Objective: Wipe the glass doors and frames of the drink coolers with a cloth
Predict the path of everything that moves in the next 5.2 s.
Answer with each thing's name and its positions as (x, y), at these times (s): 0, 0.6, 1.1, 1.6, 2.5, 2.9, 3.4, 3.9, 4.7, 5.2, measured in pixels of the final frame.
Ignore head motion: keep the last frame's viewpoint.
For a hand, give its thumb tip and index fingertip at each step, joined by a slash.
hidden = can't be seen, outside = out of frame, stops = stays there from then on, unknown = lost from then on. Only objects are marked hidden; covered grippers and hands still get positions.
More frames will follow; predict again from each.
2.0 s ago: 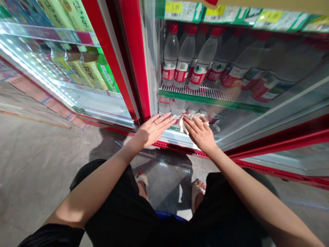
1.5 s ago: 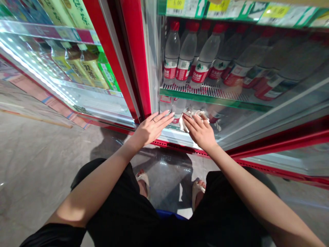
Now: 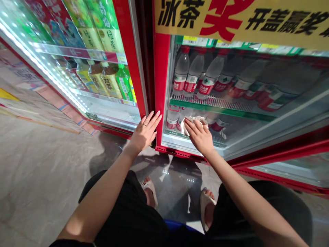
white cleaning cloth: (193, 124) (184, 122) (175, 123) (171, 127) (172, 128) (173, 130) (175, 129) (180, 127) (188, 132) (194, 133)
left hand: (155, 132)/(162, 116) (153, 129)/(157, 111) (153, 130)/(158, 111) (152, 130)/(157, 112) (157, 131)/(164, 115) (157, 132)/(163, 115) (156, 134)/(163, 116) (159, 134)/(166, 118) (164, 136)/(175, 121) (169, 137)/(180, 124)
right hand: (189, 132)/(184, 122) (180, 129)/(174, 118) (173, 130)/(167, 119) (170, 134)/(163, 125) (171, 135)/(164, 126) (171, 137)/(165, 127) (175, 136)/(168, 126) (179, 134)/(172, 125) (187, 138)/(179, 130) (192, 139)/(184, 130)

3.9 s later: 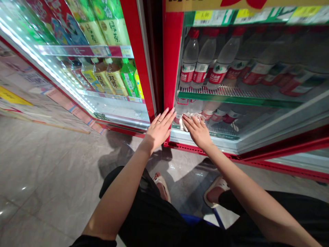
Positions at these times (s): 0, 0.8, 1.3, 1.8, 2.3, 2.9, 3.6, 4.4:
white cleaning cloth: (191, 121) (199, 126) (205, 126) (213, 127) (219, 128) (232, 125) (231, 130) (257, 129)
left hand: (169, 129)/(176, 113) (175, 131)/(186, 115) (180, 132)/(192, 118) (182, 133)/(195, 120) (188, 133)/(204, 122) (197, 132)/(216, 123) (203, 135)/(220, 129) (214, 146)/(233, 143)
right hand: (189, 128)/(182, 119) (198, 133)/(189, 124) (204, 133)/(195, 124) (209, 134)/(204, 124) (217, 135)/(212, 127) (229, 134)/(224, 126) (228, 136)/(224, 129) (248, 137)/(249, 127)

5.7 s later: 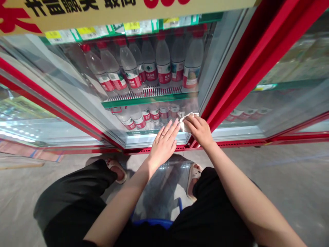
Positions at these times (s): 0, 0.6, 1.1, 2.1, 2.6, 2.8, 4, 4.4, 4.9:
white cleaning cloth: (187, 120) (192, 123) (196, 129) (193, 124) (192, 126) (190, 126) (179, 129) (177, 125) (171, 127)
left hand: (174, 140)/(180, 124) (179, 139)/(184, 123) (191, 130)/(198, 128) (197, 127)/(199, 128) (194, 130)/(196, 130) (190, 128)/(194, 125) (177, 131)/(184, 129) (170, 128)/(180, 125) (164, 129)/(174, 124)
right hand: (188, 124)/(181, 119) (196, 125)/(189, 119) (193, 129)/(192, 121) (212, 127)/(205, 122) (207, 129)/(200, 125) (205, 129)/(198, 124) (196, 131)/(189, 124) (191, 132)/(183, 123) (185, 132)/(176, 124)

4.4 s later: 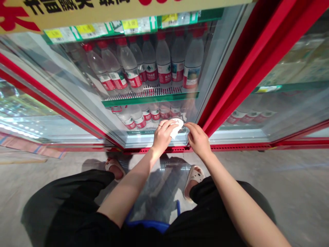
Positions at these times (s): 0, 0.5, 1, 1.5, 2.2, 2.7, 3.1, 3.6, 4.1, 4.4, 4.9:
white cleaning cloth: (175, 126) (170, 128) (164, 129) (160, 129) (145, 130) (140, 131) (142, 134) (138, 132) (136, 133) (128, 130) (120, 130)
left hand: (169, 129)/(178, 126) (162, 130)/(172, 125) (156, 131)/(166, 126) (154, 130)/(162, 126) (139, 132)/(147, 126) (134, 131)/(140, 127) (135, 135)/(143, 131) (134, 132)/(139, 128) (135, 132)/(137, 129) (128, 130)/(128, 128) (117, 130)/(120, 127)
right hand: (190, 134)/(182, 125) (183, 134)/(175, 125) (180, 134)/(171, 125) (175, 133)/(165, 123) (160, 129)/(150, 119) (161, 132)/(150, 123) (163, 132)/(152, 122) (158, 132)/(147, 122) (154, 132)/(143, 122) (149, 132)/(137, 123) (142, 133)/(128, 124)

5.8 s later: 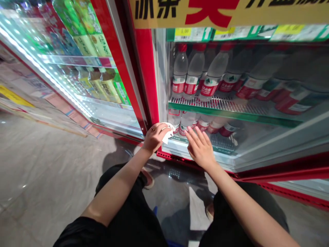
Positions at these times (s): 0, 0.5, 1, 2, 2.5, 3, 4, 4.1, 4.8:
white cleaning cloth: (167, 132) (163, 131) (162, 132) (163, 137) (169, 135) (175, 138) (180, 141) (181, 136) (183, 133)
left hand: (166, 132)/(171, 129) (161, 132)/(167, 129) (158, 132)/(164, 131) (160, 135)/(165, 133) (166, 135)/(171, 132) (176, 138)/(179, 136) (181, 142)/(185, 143) (179, 137)/(184, 136) (182, 133)/(187, 130)
right hand: (190, 143)/(186, 132) (183, 144)/(175, 135) (183, 144)/(175, 134) (189, 145)/(183, 135) (192, 146)/(185, 136) (195, 145)/(190, 135) (213, 149)/(210, 135) (213, 149)/(209, 135) (229, 157)/(230, 143)

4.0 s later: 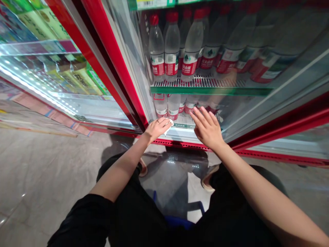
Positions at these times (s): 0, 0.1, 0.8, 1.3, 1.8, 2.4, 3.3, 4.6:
white cleaning cloth: (168, 124) (167, 119) (168, 116) (171, 118) (181, 117) (185, 119) (201, 117) (225, 112)
left hand: (168, 125)/(172, 125) (165, 120)/(170, 119) (166, 116)/(171, 113) (167, 118)/(174, 116) (179, 118)/(185, 116) (184, 119)/(187, 118) (200, 118)/(205, 116) (224, 114)/(229, 112)
right hand: (197, 126)/(191, 113) (197, 126)/(190, 113) (211, 131)/(208, 117) (209, 130)/(207, 116) (213, 128)/(211, 114) (220, 131)/(220, 116) (248, 133)/(264, 114) (254, 140)/(267, 120)

